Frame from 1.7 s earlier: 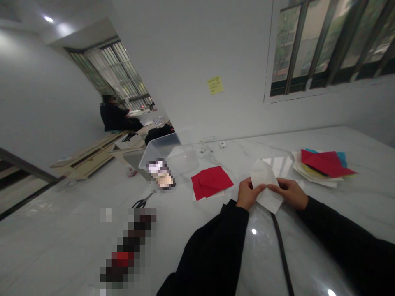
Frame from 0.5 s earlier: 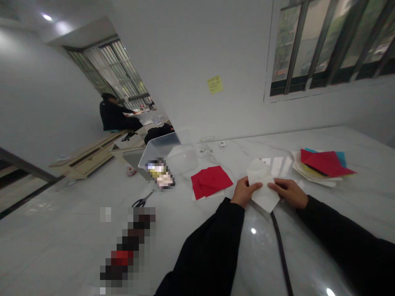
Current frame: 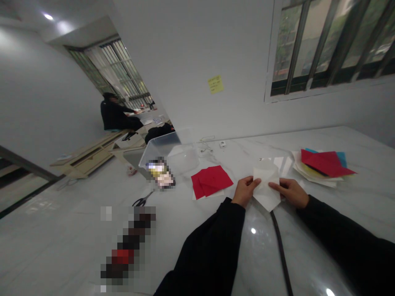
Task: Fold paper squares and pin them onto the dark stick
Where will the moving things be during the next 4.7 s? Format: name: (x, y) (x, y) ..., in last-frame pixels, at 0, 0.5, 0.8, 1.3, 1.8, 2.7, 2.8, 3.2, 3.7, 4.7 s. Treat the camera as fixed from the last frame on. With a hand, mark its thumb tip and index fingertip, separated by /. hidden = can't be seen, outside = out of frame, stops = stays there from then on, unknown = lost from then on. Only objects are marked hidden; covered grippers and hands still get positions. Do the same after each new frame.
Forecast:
folded white paper square: (267, 186) (267, 188) (268, 185) (276, 172) (270, 178) (268, 177) (268, 177) (273, 175) (274, 175) (279, 173)
left hand: (263, 180)/(263, 179) (266, 183)/(263, 183) (263, 179)/(262, 178) (272, 189)/(270, 179) (266, 183)/(262, 182) (265, 183)/(259, 174) (266, 183)/(261, 176) (260, 176)/(258, 182) (260, 175)/(256, 177) (281, 194)/(272, 191)
right hand: (269, 184)/(268, 189) (268, 186)/(270, 191) (269, 183)/(269, 188) (273, 175)/(271, 178) (270, 180)/(269, 187) (269, 184)/(270, 190) (268, 185)/(270, 190) (272, 180)/(275, 189) (270, 182)/(273, 187) (273, 178)/(272, 182)

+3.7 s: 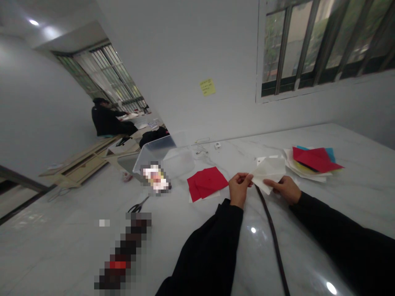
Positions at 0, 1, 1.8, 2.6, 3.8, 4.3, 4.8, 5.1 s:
folded white paper square: (268, 174) (272, 172) (267, 175) (255, 177) (260, 182) (260, 182) (264, 189) (263, 189)
left hand: (254, 175)/(251, 177) (274, 193)/(266, 190) (259, 179)/(259, 177) (254, 178)/(254, 175) (260, 182)/(259, 182) (262, 183)/(259, 184) (264, 188)/(262, 188) (264, 190)/(262, 189)
right hand: (264, 181)/(267, 186) (267, 177)/(266, 181) (267, 178)/(266, 183) (263, 178)/(262, 183) (261, 182)/(260, 183) (261, 183)/(259, 183) (267, 176)/(262, 181) (267, 176)/(264, 181)

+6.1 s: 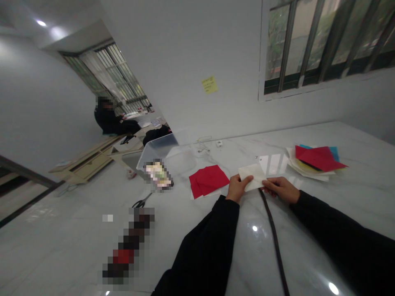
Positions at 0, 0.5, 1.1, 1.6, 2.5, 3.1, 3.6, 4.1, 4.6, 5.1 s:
small pin: hidden hidden (258, 159) (258, 159) (258, 158) (267, 169) (270, 173) (263, 177) stops
left hand: (254, 177)/(253, 176) (254, 176)/(253, 175) (252, 174)/(251, 173) (252, 173)/(251, 173) (248, 172)/(246, 172) (249, 174)/(248, 174) (255, 175)/(254, 174) (261, 177)/(260, 176) stops
right hand: (262, 182)/(265, 192) (262, 182)/(263, 185) (261, 182)/(260, 180) (261, 181)/(262, 186) (260, 157)/(261, 158) (268, 170)/(269, 172) (272, 171)/(273, 171) (263, 180)/(263, 180) stops

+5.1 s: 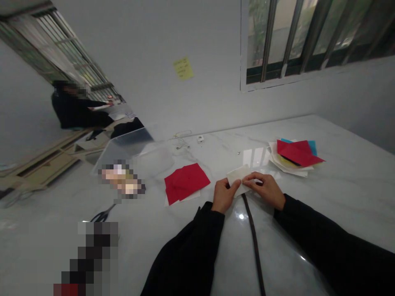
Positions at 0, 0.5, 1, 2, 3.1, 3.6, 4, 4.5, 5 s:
folded white paper square: (239, 180) (242, 183) (243, 183) (245, 186) (251, 176) (251, 178) (251, 178) (251, 177) (255, 183)
long dark stick: (255, 238) (255, 238) (255, 238) (255, 238) (259, 242) (228, 240) (227, 236) stops
left hand: (242, 180)/(243, 180) (243, 182)/(243, 180) (242, 183)/(242, 177) (244, 184)/(244, 179) (242, 186)/(240, 177) (238, 188)/(238, 187) (234, 184)/(232, 175) (234, 179)/(233, 171) (240, 183)/(242, 176)
right hand: (244, 182)/(244, 183) (244, 184)/(244, 184) (244, 184)/(244, 184) (245, 185)/(245, 185) (252, 176)/(249, 175) (252, 178)/(249, 177) (252, 179)/(249, 177) (251, 179)/(247, 179) (254, 185)/(252, 183)

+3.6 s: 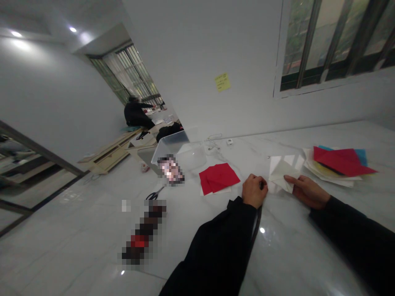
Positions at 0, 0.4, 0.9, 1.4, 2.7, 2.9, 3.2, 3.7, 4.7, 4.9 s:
folded white paper square: (283, 177) (283, 177) (283, 176) (287, 181) (280, 190) (281, 190) (283, 192) (282, 191) (285, 187) (285, 183)
long dark stick: (254, 235) (253, 230) (257, 229) (256, 225) (252, 224) (253, 225) (252, 226) stops
left hand: (267, 186)/(267, 185) (263, 182)/(261, 174) (265, 176)/(263, 170) (272, 179)/(272, 174) (279, 192)/(279, 187) (279, 192)/(277, 187) (279, 193)/(276, 190) (280, 194)/(281, 187) (274, 201)/(274, 192) (275, 199)/(275, 192)
right hand: (284, 177)/(280, 176) (283, 178)/(279, 176) (283, 178)/(278, 178) (286, 182)/(284, 182) (283, 191)/(281, 188) (283, 191)/(280, 189) (283, 192)/(281, 191) (284, 191)/(279, 190) (286, 187)/(281, 187) (287, 183)/(283, 182)

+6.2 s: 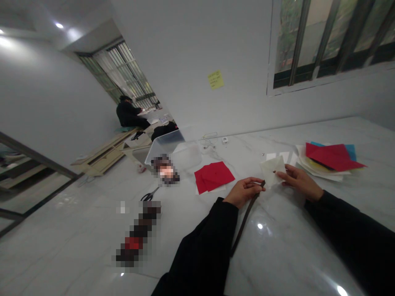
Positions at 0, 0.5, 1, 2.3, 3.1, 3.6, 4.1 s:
folded white paper square: (273, 172) (266, 166) (267, 166) (262, 161) (268, 166) (265, 165) (265, 163)
small pin: (274, 172) (267, 166) (268, 166) (262, 161) (268, 166) (265, 164) (265, 163)
left hand: (263, 189)/(262, 183) (259, 184)/(254, 181) (258, 183)/(254, 181) (256, 181)/(251, 178) (260, 185)/(256, 181) stops
right hand: (277, 173)/(274, 170) (276, 174)/(276, 162) (275, 176)/(273, 168) (273, 177)/(272, 181) (275, 175)/(273, 168) (276, 173)/(282, 187) (277, 172)/(279, 182)

